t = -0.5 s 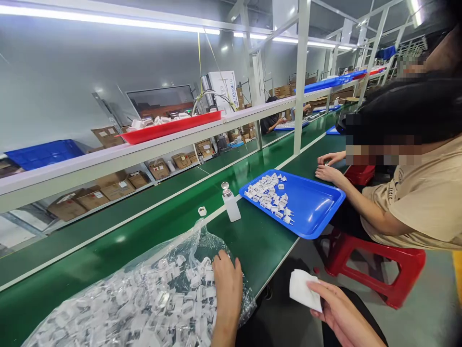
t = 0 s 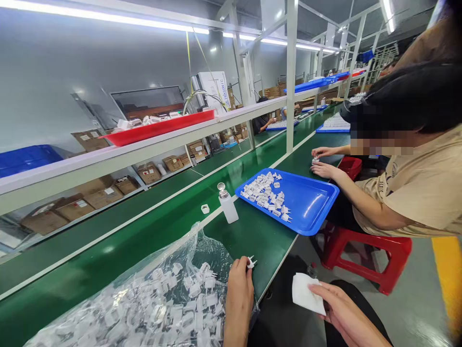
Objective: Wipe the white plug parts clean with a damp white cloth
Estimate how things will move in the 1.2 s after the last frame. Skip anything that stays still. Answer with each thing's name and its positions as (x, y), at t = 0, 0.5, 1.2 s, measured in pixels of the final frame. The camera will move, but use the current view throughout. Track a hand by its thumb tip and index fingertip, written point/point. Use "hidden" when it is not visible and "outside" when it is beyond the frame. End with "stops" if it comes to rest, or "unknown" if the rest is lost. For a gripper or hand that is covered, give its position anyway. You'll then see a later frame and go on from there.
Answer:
folded white cloth: (308, 293) (260, 262) (254, 273)
white plug part: (250, 263) (246, 265) (249, 273)
right hand: (311, 282)/(305, 285) (262, 266)/(257, 254) (259, 282)/(248, 271)

